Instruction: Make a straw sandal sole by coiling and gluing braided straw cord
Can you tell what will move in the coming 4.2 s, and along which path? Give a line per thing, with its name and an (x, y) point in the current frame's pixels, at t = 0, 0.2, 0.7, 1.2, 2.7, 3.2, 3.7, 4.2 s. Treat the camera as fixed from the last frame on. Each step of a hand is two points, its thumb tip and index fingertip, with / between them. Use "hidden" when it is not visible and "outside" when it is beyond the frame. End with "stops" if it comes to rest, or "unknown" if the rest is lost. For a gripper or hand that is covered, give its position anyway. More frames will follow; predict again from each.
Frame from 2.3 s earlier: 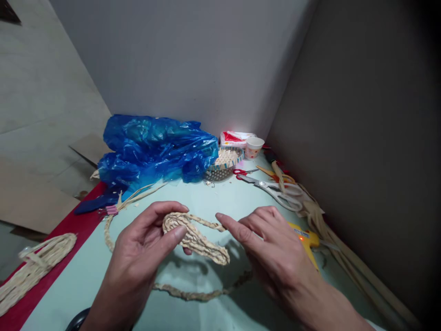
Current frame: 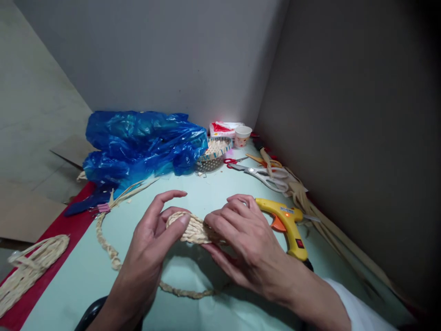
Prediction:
coiled straw sole with trailing braid: (195, 231) (194, 228) (196, 232) (195, 232) (187, 224) (191, 230) (190, 231) (191, 226)
left hand: (190, 209)/(184, 196) (184, 207)/(184, 202) (202, 219)/(193, 212) (200, 217)/(193, 215) (198, 213)/(182, 192) (203, 220)/(188, 196) (207, 222)/(186, 193) (196, 213)/(186, 193)
right hand: (204, 243)/(203, 232) (207, 241)/(205, 232) (210, 240)/(203, 235) (208, 239)/(204, 231) (211, 240)/(201, 226) (224, 234)/(203, 232) (219, 231)/(204, 230) (210, 235)/(208, 222)

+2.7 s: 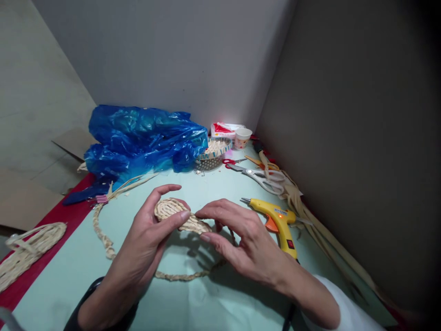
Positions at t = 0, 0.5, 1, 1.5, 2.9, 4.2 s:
yellow hot glue gun: (278, 217) (278, 217) (278, 217) (278, 217) (278, 217) (236, 198)
coiled straw sole with trailing braid: (182, 217) (186, 224) (185, 224) (186, 220) (193, 238) (166, 241)
left hand: (193, 207)/(180, 187) (198, 214)/(186, 191) (202, 216)/(184, 189) (192, 207)/(183, 189) (202, 230)/(216, 228) (172, 224)/(175, 217)
right hand: (204, 233)/(196, 220) (217, 229)/(197, 226) (213, 226)/(199, 224) (204, 229)/(203, 217) (232, 211)/(223, 198) (216, 230)/(225, 217)

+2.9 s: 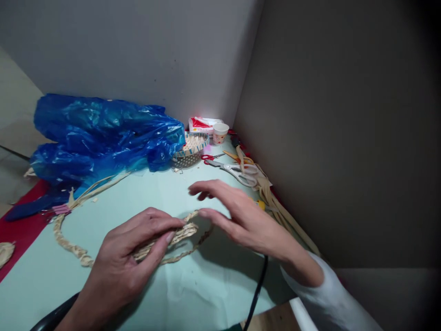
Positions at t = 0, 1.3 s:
yellow hot glue gun: (261, 205) (200, 196)
coiled straw sole with trailing braid: (165, 241) (136, 248)
left hand: (175, 231)/(188, 228) (141, 230)/(144, 223)
right hand: (204, 210)/(195, 198) (188, 230)/(199, 215)

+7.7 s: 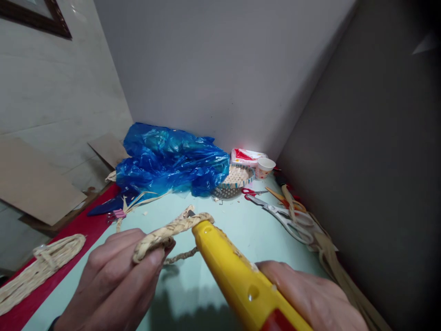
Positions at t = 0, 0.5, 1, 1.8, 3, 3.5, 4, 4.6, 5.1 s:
yellow hot glue gun: hidden hidden (334, 231) (304, 266) stops
coiled straw sole with trailing braid: (164, 235) (162, 235) (162, 232) (169, 239) (205, 274) (205, 268) (201, 265) (197, 256) (200, 256)
left hand: (203, 246)/(198, 215) (148, 255)/(156, 249) (165, 226)/(163, 206) (171, 222)/(178, 224) (208, 252)/(211, 255) (210, 257)/(205, 241) (207, 254)/(204, 251) (203, 247)/(200, 242) (205, 245)/(199, 240)

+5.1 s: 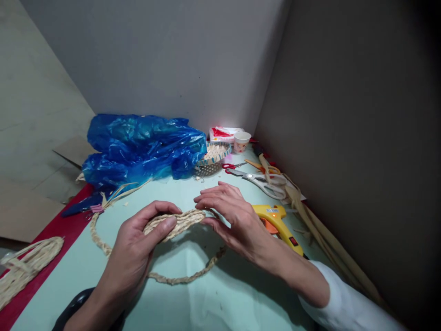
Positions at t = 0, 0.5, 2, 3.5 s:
coiled straw sole with trailing braid: (176, 224) (182, 244) (181, 240) (182, 249)
left hand: (179, 213)/(177, 212) (198, 228)/(196, 226) (187, 231)/(191, 234) (189, 236)/(192, 245)
right hand: (201, 222)/(196, 212) (199, 224)/(189, 223) (204, 215)/(197, 213) (201, 244)/(191, 243)

